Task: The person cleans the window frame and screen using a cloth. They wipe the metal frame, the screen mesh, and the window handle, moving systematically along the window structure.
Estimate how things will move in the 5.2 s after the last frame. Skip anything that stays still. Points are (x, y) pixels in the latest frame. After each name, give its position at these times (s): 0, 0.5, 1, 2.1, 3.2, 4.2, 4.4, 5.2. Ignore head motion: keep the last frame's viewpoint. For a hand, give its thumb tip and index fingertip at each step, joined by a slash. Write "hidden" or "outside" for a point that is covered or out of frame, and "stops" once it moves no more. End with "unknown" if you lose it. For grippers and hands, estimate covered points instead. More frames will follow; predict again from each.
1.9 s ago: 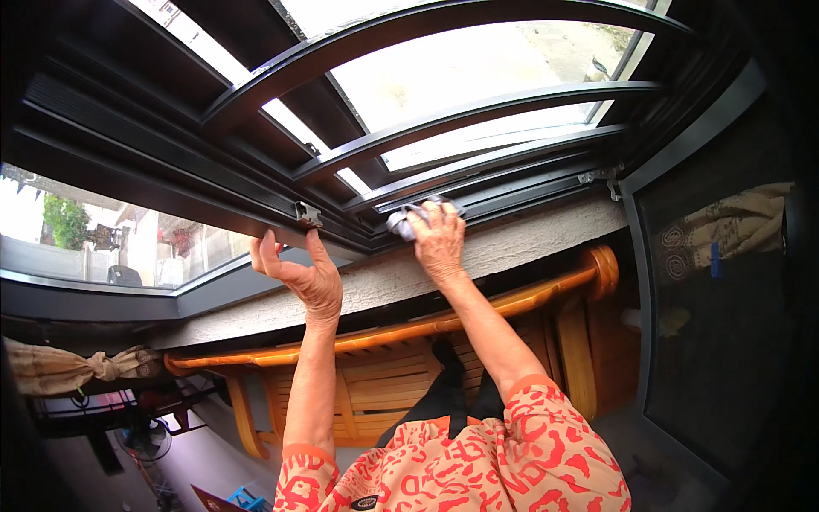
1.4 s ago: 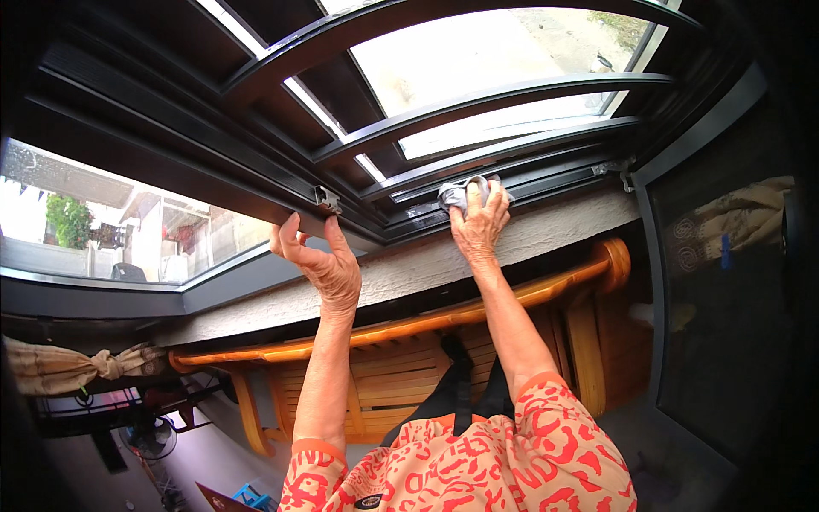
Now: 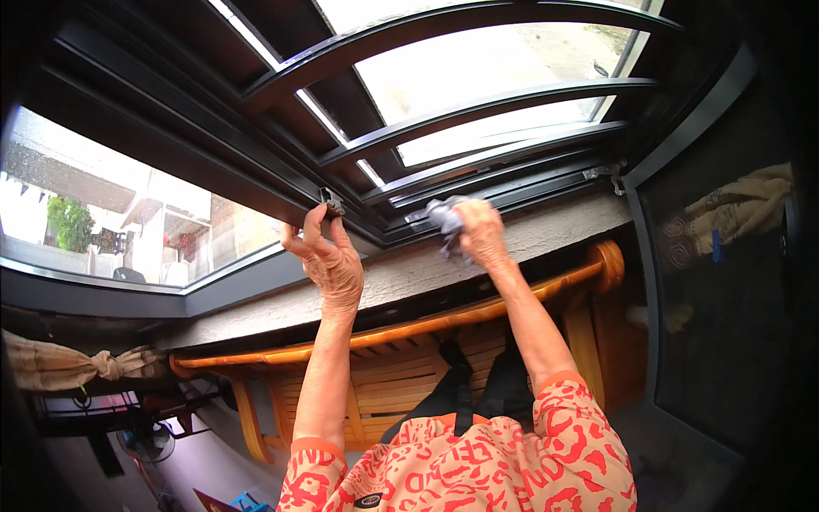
gray cleaning cloth: (447, 221) (417, 221) (395, 226) (488, 190) (502, 188) (405, 194) (366, 211) (382, 245)
left hand: (339, 220)/(319, 208) (340, 219)/(323, 203) (338, 223)/(323, 206) (338, 221)/(324, 204) (334, 222)/(320, 207) (341, 221)/(294, 213) (344, 221)/(297, 208) (315, 205)/(260, 187)
right hand: (465, 228)/(456, 212) (429, 234)/(422, 220) (401, 226)/(402, 223) (485, 205)/(493, 187) (513, 188)/(512, 167) (426, 204)/(411, 180) (389, 220)/(367, 190) (392, 249)/(386, 222)

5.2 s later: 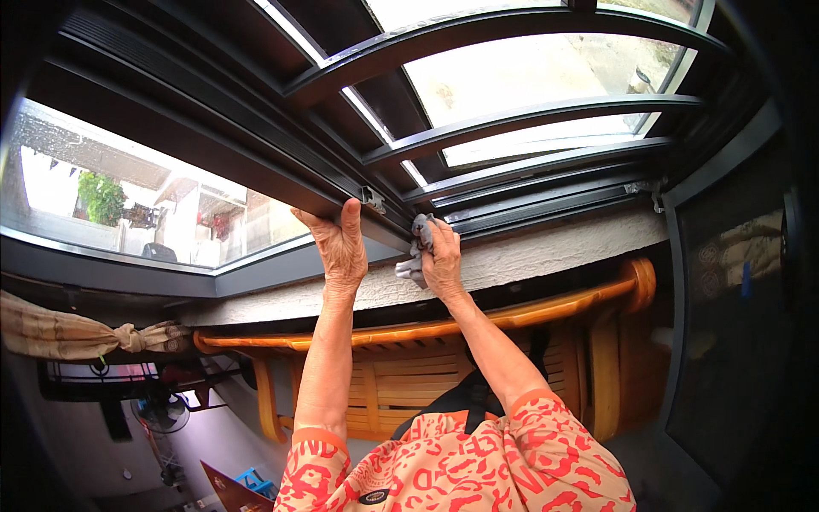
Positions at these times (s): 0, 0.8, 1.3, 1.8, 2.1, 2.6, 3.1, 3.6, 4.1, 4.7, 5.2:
gray cleaning cloth: (418, 243) (402, 231) (405, 239) (414, 250) (419, 258) (403, 199) (490, 209) (428, 233) (457, 217) (569, 202) (564, 171)
left hand: (355, 201)/(299, 179) (361, 202)/(306, 176) (362, 199)/(310, 174) (363, 201)/(308, 174) (364, 202)/(310, 173) (363, 199)/(316, 174) (365, 200)/(301, 174) (363, 199)/(308, 175) (361, 201)/(301, 175) (353, 202)/(295, 180) (361, 197)/(309, 180)
right hand: (428, 248)/(425, 220) (414, 241)/(414, 213) (411, 245)/(415, 216) (412, 263)/(417, 243) (429, 254)/(428, 236) (403, 218)/(412, 186) (489, 213)/(514, 201) (433, 246)/(435, 224) (469, 228)/(471, 211) (563, 209)/(585, 189) (560, 179)/(568, 153)

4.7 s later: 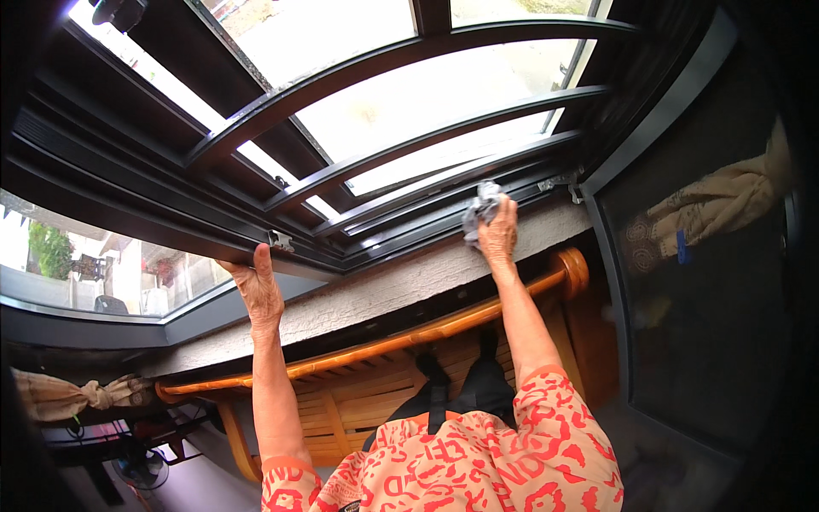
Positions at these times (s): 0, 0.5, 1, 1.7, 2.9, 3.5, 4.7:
gray cleaning cloth: (482, 209) (465, 183) (330, 233) (240, 230) (249, 222) (246, 220) (275, 209)
left hand: (265, 245)/(215, 230) (272, 240)/(228, 229) (280, 243)/(256, 233) (227, 243)/(189, 231) (237, 228)/(191, 215) (248, 234)/(192, 222) (229, 256)/(195, 224)
right hand: (478, 217)/(497, 194) (463, 191)/(466, 165) (343, 240)/(326, 232) (257, 237)/(235, 196) (280, 234)/(244, 192) (265, 243)/(236, 197) (300, 212)/(292, 189)

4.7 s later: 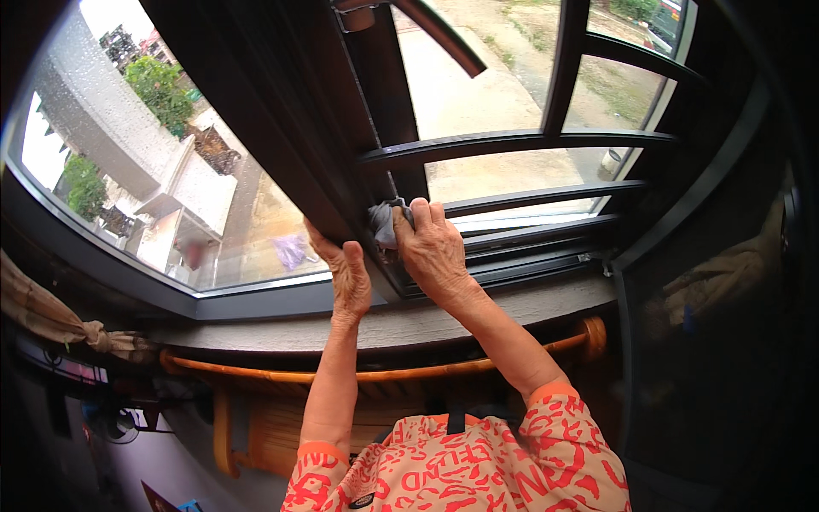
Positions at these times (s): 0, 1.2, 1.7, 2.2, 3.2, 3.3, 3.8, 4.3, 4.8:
gray cleaning cloth: (386, 223) (478, 203) (580, 195) (551, 228) (415, 211) (427, 209) (413, 193) (498, 187) (446, 203)
left hand: (350, 246)/(307, 212) (334, 235)/(292, 218) (330, 245)/(288, 237) (479, 270)/(464, 251) (400, 299)/(395, 285) (391, 309)/(388, 297) (366, 334)/(365, 324) (404, 338)/(403, 330) (422, 319)/(420, 313)
right hand: (406, 232)/(406, 211) (496, 213)/(494, 194) (586, 201)/(589, 181) (553, 232)/(556, 204) (432, 227)/(414, 231) (445, 223)/(430, 225) (430, 204)/(411, 198) (504, 190)/(500, 165) (469, 221)/(450, 210)

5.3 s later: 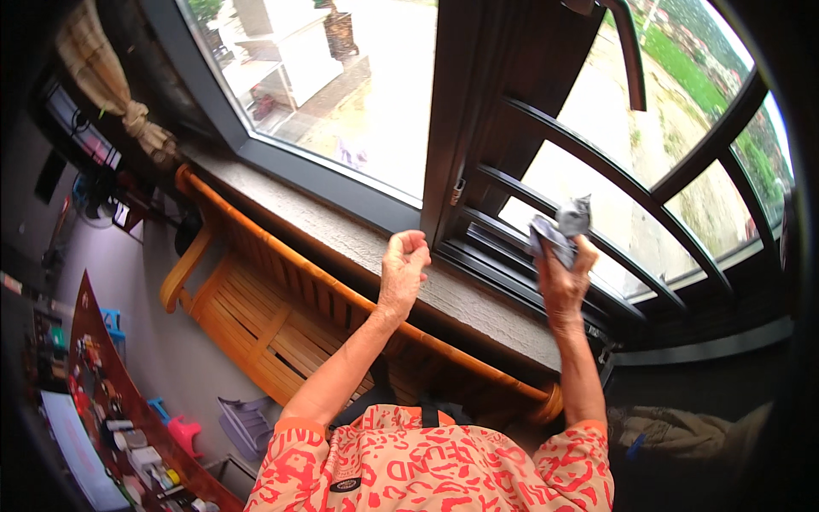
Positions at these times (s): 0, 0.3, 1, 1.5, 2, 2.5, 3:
gray cleaning cloth: (561, 232) (478, 205) (517, 238) (507, 103) (575, 122) (580, 129) (548, 118)
left hand: (427, 248)/(423, 236) (436, 223)/(418, 180) (448, 207)/(410, 157) (468, 136)/(432, 99) (471, 138)/(437, 103) (470, 138)/(441, 105) (473, 143)/(445, 107)
right hand: (537, 249)/(541, 231) (467, 221)/(475, 198) (512, 256)/(520, 236) (512, 128)/(513, 114) (552, 157)/(578, 114) (562, 152)/(585, 129) (545, 143)/(548, 108)

